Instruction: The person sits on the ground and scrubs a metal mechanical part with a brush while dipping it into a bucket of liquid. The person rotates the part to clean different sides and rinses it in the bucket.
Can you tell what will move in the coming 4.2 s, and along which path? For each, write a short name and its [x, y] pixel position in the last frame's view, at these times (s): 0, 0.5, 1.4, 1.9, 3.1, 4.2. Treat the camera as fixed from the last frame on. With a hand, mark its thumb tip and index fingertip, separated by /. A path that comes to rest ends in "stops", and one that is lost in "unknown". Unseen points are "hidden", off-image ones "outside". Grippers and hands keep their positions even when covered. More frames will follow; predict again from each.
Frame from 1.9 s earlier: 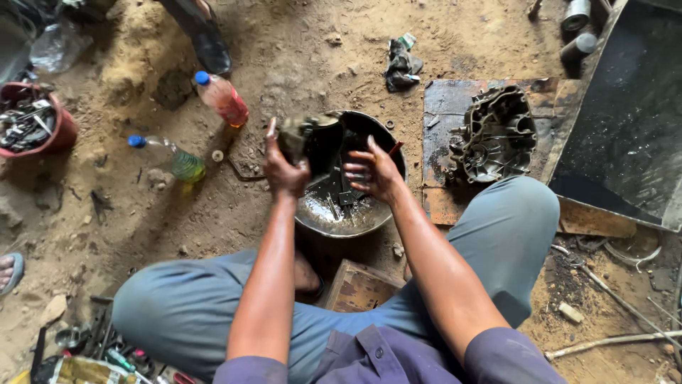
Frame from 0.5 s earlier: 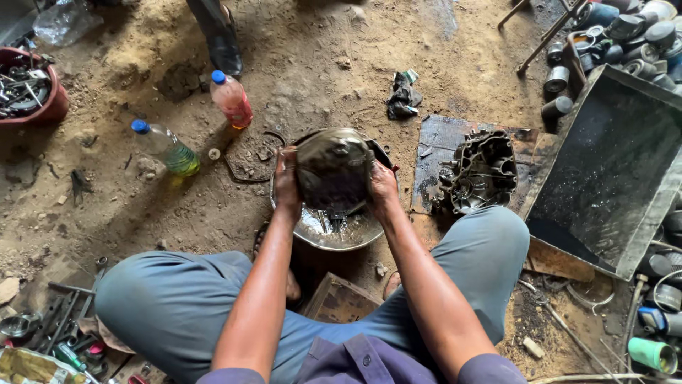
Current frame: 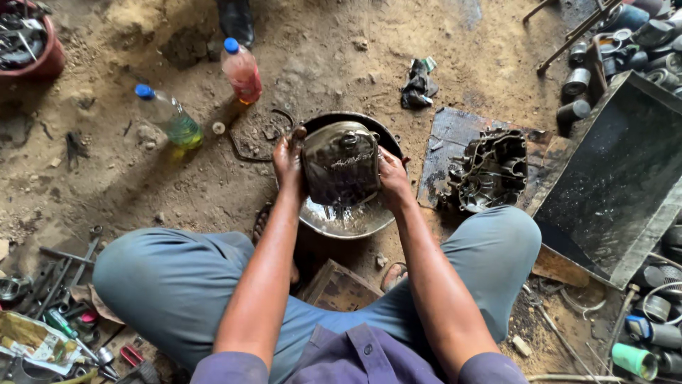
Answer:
metal engine valve cover: [341, 164] [360, 156] [366, 163] [372, 157] [362, 154] [371, 139]
left hand: [296, 138]/[302, 133] [316, 138]/[321, 147] [344, 138]/[340, 154] [348, 140]/[348, 144] [364, 156]/[342, 126] [368, 162]/[338, 112]
right hand: [375, 153]/[365, 148] [379, 158]/[373, 153] [373, 160]/[355, 163] [373, 161]/[357, 164] [394, 138]/[382, 146] [388, 156]/[369, 148]

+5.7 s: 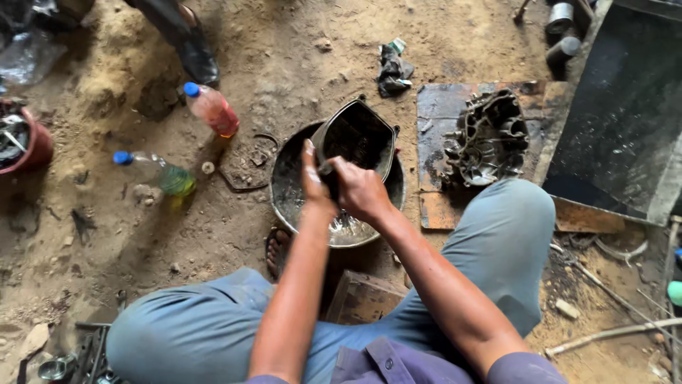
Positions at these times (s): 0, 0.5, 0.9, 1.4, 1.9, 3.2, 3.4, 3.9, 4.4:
metal engine valve cover: [357, 141] [344, 158] [339, 149] [336, 152] [346, 153] [344, 140] [338, 150] [323, 151] [325, 152]
left hand: [310, 146]/[328, 140] [319, 158]/[316, 147] [310, 155]/[294, 127] [316, 164]/[288, 131] [323, 165]/[302, 133] [322, 151]/[295, 113] [338, 173]/[305, 125] [279, 166]/[301, 148] [281, 162]/[302, 143]
right hand: [343, 179]/[331, 160] [339, 202]/[331, 195] [325, 201]/[317, 184] [359, 202]/[350, 187] [345, 207]/[336, 188] [353, 176]/[341, 170] [353, 129]/[345, 134] [351, 199]/[342, 181] [343, 198]/[331, 180]

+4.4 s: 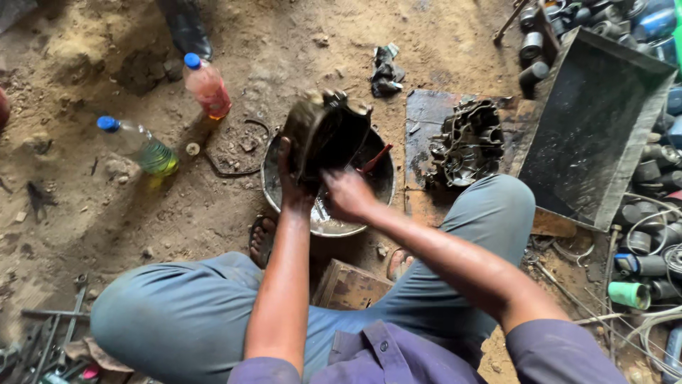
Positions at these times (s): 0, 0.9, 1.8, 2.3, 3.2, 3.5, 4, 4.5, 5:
metal engine valve cover: [326, 135] [326, 129] [333, 129] [337, 132] [330, 124] [327, 130] [339, 129] [348, 136] [329, 136]
left hand: [281, 140]/[303, 125] [282, 137]/[308, 122] [285, 130]/[311, 113] [295, 125]/[324, 115] [277, 143]/[311, 127] [279, 145]/[310, 127] [294, 144]/[308, 137] [305, 148]/[316, 140] [281, 150]/[305, 129]
right hand: [335, 185]/[324, 168] [348, 181]/[340, 162] [333, 195]/[333, 162] [367, 162]/[354, 145] [352, 163]/[344, 147] [362, 170]/[350, 157] [368, 157]/[354, 148] [351, 170]/[331, 146] [349, 191]/[334, 171]

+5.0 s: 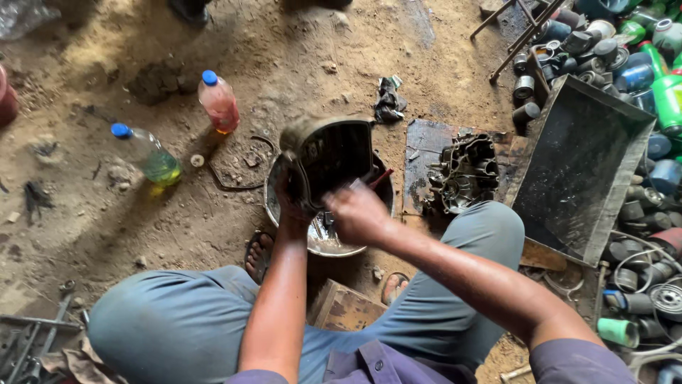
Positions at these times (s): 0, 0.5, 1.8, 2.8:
metal engine valve cover: [328, 158] [333, 158] [350, 155] [344, 146]
left hand: [281, 166]/[306, 149] [281, 167]/[305, 153] [301, 137]/[336, 130] [308, 144]/[297, 129]
right hand: [343, 212]/[331, 191] [319, 224]/[315, 194] [361, 203]/[346, 187] [386, 137]/[362, 135]

